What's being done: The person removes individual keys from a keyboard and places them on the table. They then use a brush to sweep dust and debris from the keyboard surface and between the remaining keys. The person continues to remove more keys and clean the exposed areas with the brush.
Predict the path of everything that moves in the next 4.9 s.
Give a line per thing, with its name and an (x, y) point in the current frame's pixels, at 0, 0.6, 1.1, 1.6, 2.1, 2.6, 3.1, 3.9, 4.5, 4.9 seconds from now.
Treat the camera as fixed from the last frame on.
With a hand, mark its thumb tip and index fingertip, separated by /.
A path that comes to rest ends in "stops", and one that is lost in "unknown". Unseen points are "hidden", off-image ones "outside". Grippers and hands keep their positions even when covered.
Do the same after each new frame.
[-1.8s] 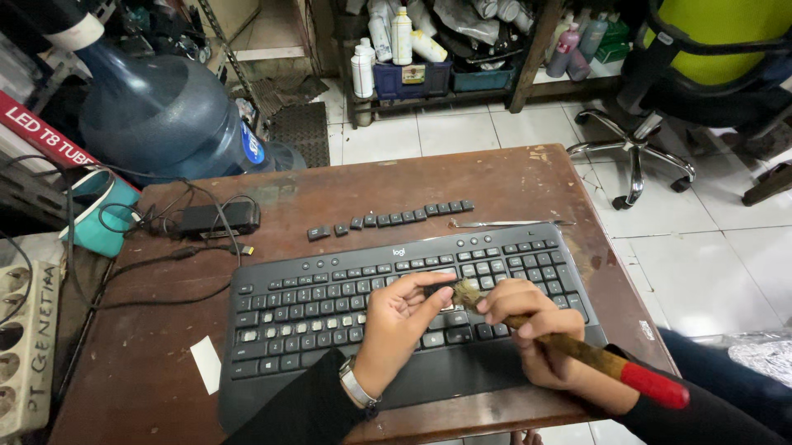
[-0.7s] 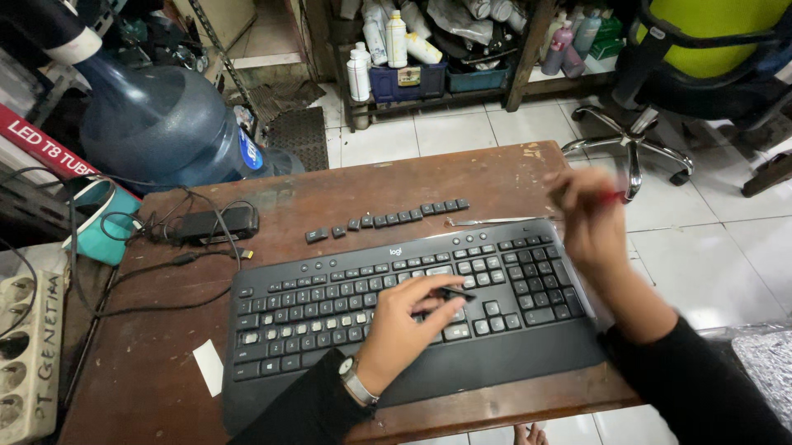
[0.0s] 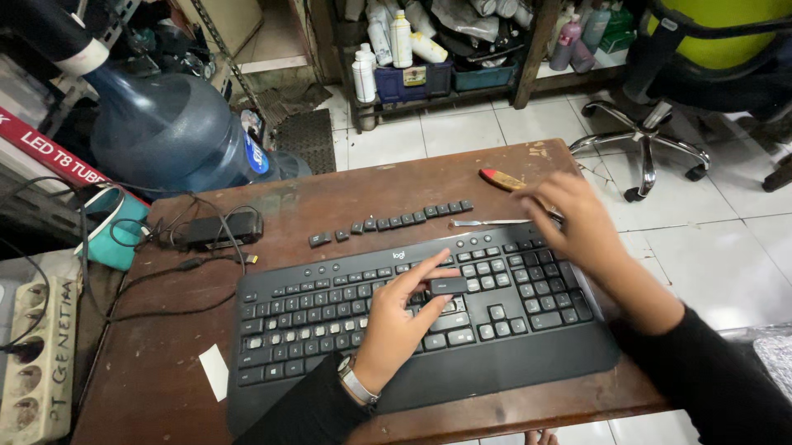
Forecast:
wide black keycap: (448, 286) (439, 288) (448, 286) (447, 301) stops
left hand: (445, 296)/(449, 250) (443, 301)/(444, 243) (438, 297)/(447, 262) (431, 295)/(442, 266) (434, 302)/(444, 293) (435, 311)/(440, 306) (433, 303)/(437, 298) (435, 309)/(434, 314) stops
right hand: (524, 205)/(516, 200) (467, 298)/(443, 284) (465, 291)/(454, 279) (455, 305)/(449, 296) (459, 301)/(455, 293) (455, 307)/(452, 301) (454, 304)/(457, 303) (456, 307)/(463, 308) (458, 317)/(453, 307) (455, 313)/(459, 311)

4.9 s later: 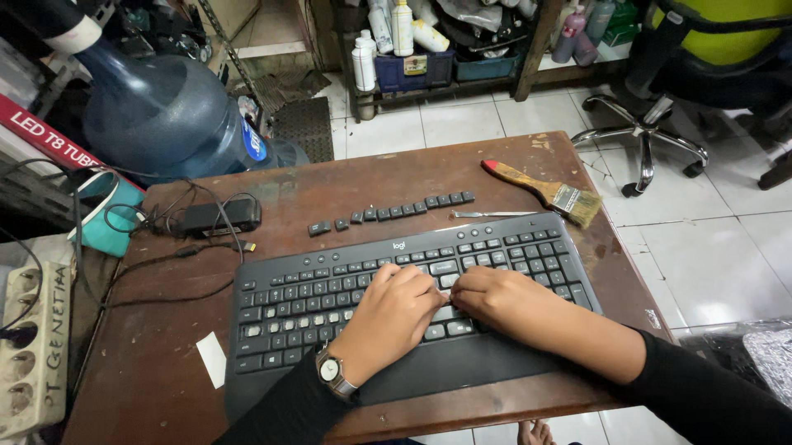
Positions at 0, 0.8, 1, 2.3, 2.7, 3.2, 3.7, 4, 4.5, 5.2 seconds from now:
wooden paintbrush with red tip: (543, 190) (543, 190) (543, 190) (543, 190) (543, 190) (543, 190) (543, 190) (537, 185) (589, 153) (507, 298)
small black keycap: (467, 197) (467, 197) (467, 197) (467, 197) (478, 191) (419, 272) (404, 262) (404, 257) (418, 269) (400, 289)
left hand: (438, 304)/(438, 306) (453, 327)/(442, 315) (453, 325)/(442, 314) (400, 261)/(412, 268) (405, 264)/(416, 268) (423, 280)/(427, 258) (415, 273)/(415, 242) (413, 272)/(410, 239) (427, 284)/(422, 254) (417, 296)/(429, 270)
right hand: (455, 305)/(460, 303) (453, 304)/(464, 302) (455, 304)/(461, 300) (489, 203)/(484, 188) (482, 196)/(484, 188) (424, 278)/(417, 263) (499, 198)/(504, 193) (537, 195)/(545, 179) (568, 157)/(568, 154) (460, 301)/(471, 294)

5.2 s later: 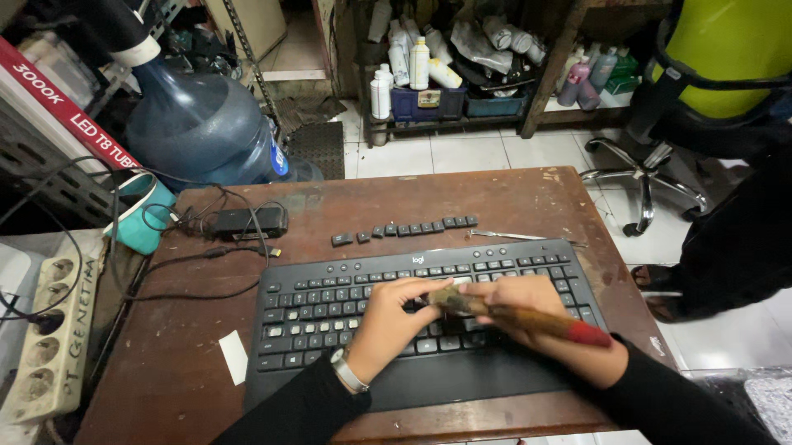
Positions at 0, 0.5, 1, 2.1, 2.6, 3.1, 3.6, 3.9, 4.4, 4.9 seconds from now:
wooden paintbrush with red tip: (520, 316) (512, 350) (552, 300) (524, 260) (522, 320) (529, 298) (537, 300) (530, 302) (543, 320) (518, 341)
small black keycap: (423, 298) (432, 292) (441, 286) stops
right hand: (473, 318)/(484, 311) (482, 338)/(489, 329) (547, 297)/(520, 283) (510, 272)/(504, 256) (480, 317)/(487, 307) (490, 296)/(479, 278) (494, 293)/(482, 270) (494, 294)/(481, 275) (501, 312)/(491, 295) (481, 332)/(467, 314)

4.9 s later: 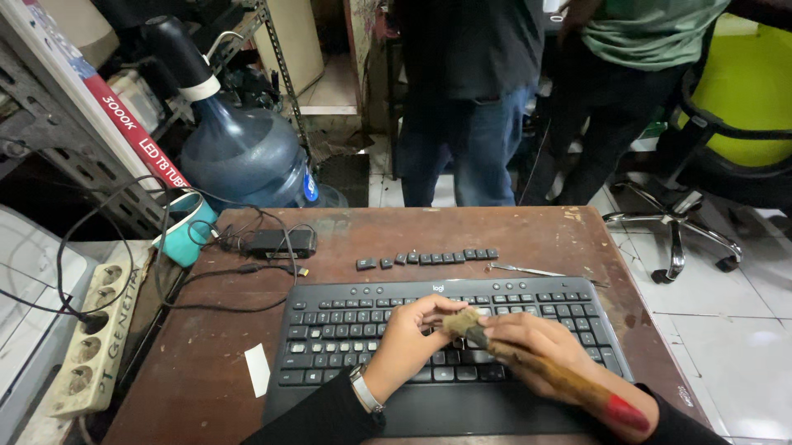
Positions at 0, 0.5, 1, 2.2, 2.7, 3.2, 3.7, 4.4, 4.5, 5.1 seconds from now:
wooden paintbrush with red tip: (540, 366) (557, 318) (547, 354) (545, 340) (578, 338) (569, 308) (566, 245) (569, 253) stops
small black keycap: (464, 312) (464, 312) hidden (461, 315) (459, 308) (458, 308) (450, 301) (463, 310) (469, 316) (474, 312)
left hand: (461, 329)/(465, 312) (465, 325)/(465, 306) (463, 322)/(464, 307) (468, 327)/(463, 314) (463, 318)/(470, 297) (461, 315)/(467, 302) (445, 291)/(459, 309) (467, 313)/(464, 322) (464, 310)/(467, 319) (468, 320)/(469, 303)
right hand: (502, 358)/(489, 340) (517, 312)/(509, 292) (504, 342)/(495, 327) (509, 328)/(499, 311) (531, 324)/(525, 304) (538, 298)/(524, 287) (571, 250)/(569, 242) (472, 327)/(461, 308) (473, 322)/(465, 303) (478, 321)/(473, 301)

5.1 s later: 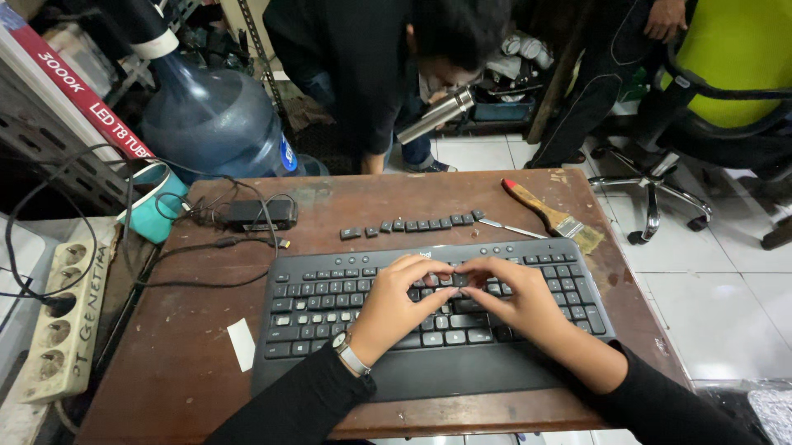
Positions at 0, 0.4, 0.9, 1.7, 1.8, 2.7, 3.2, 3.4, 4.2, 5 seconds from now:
wooden paintbrush with red tip: (552, 218) (552, 218) (552, 218) (552, 218) (552, 218) (552, 218) (552, 218) (552, 218) (544, 210) (517, 265)
small black keycap: (459, 281) (450, 285) (427, 298) (438, 299) (438, 297) (444, 295) (448, 306) stops
small black keycap: (478, 215) (478, 215) (478, 215) (478, 215) (478, 215) (478, 215) (478, 215) (479, 218) (427, 271) (426, 275)
left hand: (453, 289)/(454, 272) (445, 297)/(446, 284) (425, 303)/(425, 293) (433, 305)/(430, 302) (435, 311)/(433, 304) (431, 285)/(432, 284) (427, 280)/(428, 278) (426, 279)/(428, 277) (425, 273)/(436, 261) (430, 288)/(428, 263)
right hand: (463, 289)/(457, 269) (457, 298)/(454, 279) (441, 312)/(441, 298) (447, 311)/(447, 303) (445, 312)/(450, 304) (453, 312)/(455, 321) (488, 217)/(478, 199) (486, 224)/(474, 205) (538, 216)/(551, 199) (481, 253)/(486, 240)

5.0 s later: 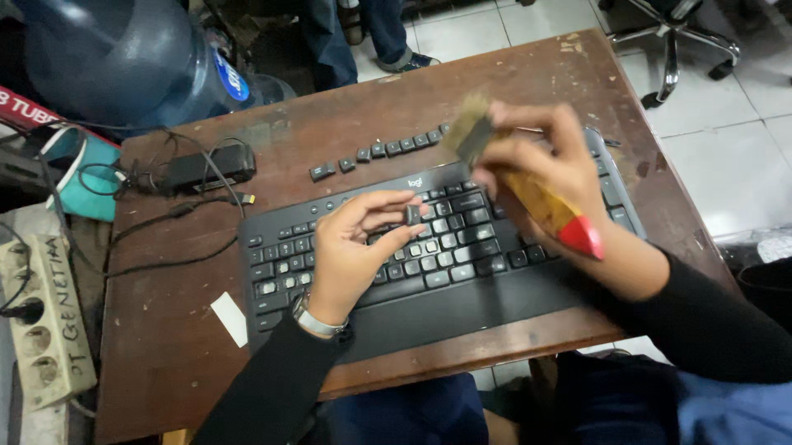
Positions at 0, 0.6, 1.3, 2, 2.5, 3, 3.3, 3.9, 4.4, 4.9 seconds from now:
wooden paintbrush with red tip: (526, 183) (530, 221) (528, 234) (530, 208) (550, 162) (513, 216) (511, 252) (538, 228) (501, 241) (529, 217)
left hand: (419, 228)/(411, 199) (409, 229)/(410, 185) (409, 223)/(413, 208) (400, 221)/(403, 198) (412, 221)/(401, 198) (405, 219)/(397, 199) (408, 215)/(385, 163) (413, 217)/(403, 195) (416, 216)/(416, 184) (414, 219)/(415, 194)
right hand: (477, 178)/(482, 157) (477, 242)/(468, 230) (477, 251)/(468, 244) (474, 229)/(461, 221) (495, 174)/(488, 168) (456, 236)/(452, 226) (450, 266)/(447, 256) (473, 237)/(473, 229) (449, 254)/(448, 242) (469, 228)/(465, 215)

